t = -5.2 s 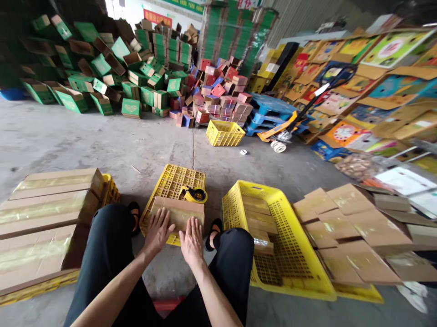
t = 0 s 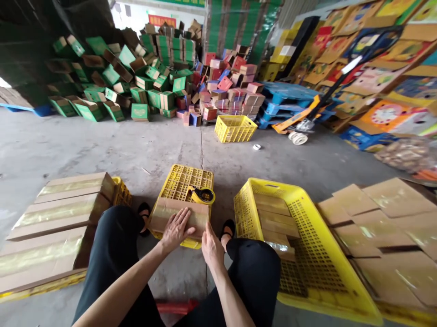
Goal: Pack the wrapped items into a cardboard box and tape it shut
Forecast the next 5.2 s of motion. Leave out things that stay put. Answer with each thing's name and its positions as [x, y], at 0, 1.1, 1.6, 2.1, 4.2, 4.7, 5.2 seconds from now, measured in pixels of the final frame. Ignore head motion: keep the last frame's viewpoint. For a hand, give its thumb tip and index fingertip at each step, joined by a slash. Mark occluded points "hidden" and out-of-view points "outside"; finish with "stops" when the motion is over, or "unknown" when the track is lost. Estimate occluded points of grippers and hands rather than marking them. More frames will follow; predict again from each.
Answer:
small taped cardboard box: [180, 218] [180, 221] [180, 221] [180, 222] [171, 213] [171, 212] [174, 209]
right hand: [206, 233]/[205, 221] [201, 219]/[208, 210] [201, 226]/[209, 216] unknown

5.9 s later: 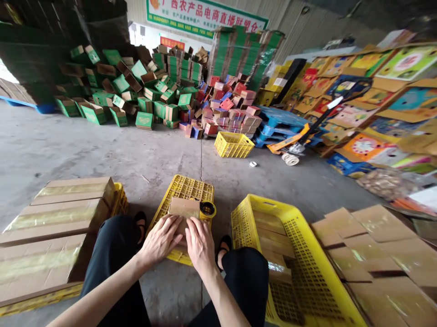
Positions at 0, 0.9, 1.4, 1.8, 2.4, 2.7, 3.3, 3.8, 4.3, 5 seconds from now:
left hand: [181, 235]/[183, 217] [181, 225]/[184, 211] [186, 223]/[191, 215] [187, 223]/[188, 209] [188, 223]/[190, 209] [186, 222]/[188, 209] [184, 227]/[187, 213] [182, 228]/[185, 211] [176, 233]/[179, 216] [164, 226]/[169, 214]
right hand: [188, 228]/[185, 218] [185, 222]/[179, 212] [192, 221]/[188, 208] [197, 224]/[197, 210] [196, 228]/[197, 215] [194, 222]/[196, 208] [188, 224]/[188, 209] [185, 231]/[186, 216] [185, 227]/[182, 216] [170, 217]/[170, 211]

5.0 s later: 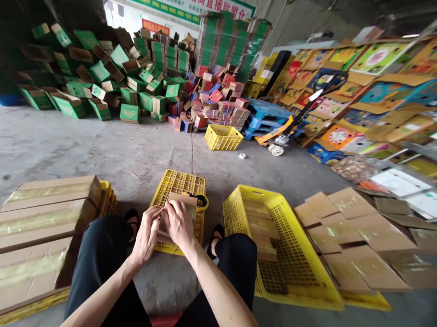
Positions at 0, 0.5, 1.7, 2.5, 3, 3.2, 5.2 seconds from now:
small taped cardboard box: [180, 216] [178, 218] [181, 216] [182, 217] [181, 217] [181, 217] [183, 227]
left hand: [158, 220]/[162, 208] [164, 219]/[165, 203] [189, 236]/[189, 213] [195, 223]/[196, 208] [191, 222]/[196, 209] [190, 221]/[196, 210] [154, 214]/[155, 213]
right hand: [163, 211]/[162, 205] [163, 218]/[158, 213] [192, 225]/[186, 215] [199, 223]/[193, 212] [197, 230]/[193, 220] [198, 225]/[194, 216] unknown

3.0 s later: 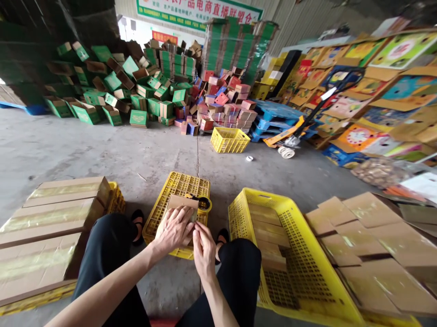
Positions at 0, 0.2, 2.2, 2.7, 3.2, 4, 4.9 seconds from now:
small taped cardboard box: [180, 218] [180, 218] [184, 229] stops
left hand: [190, 223]/[196, 211] [190, 222]/[196, 211] [156, 215]/[157, 214] [162, 215]/[162, 214] [168, 215]/[165, 205] [182, 239]/[181, 221] [179, 236]/[179, 222]

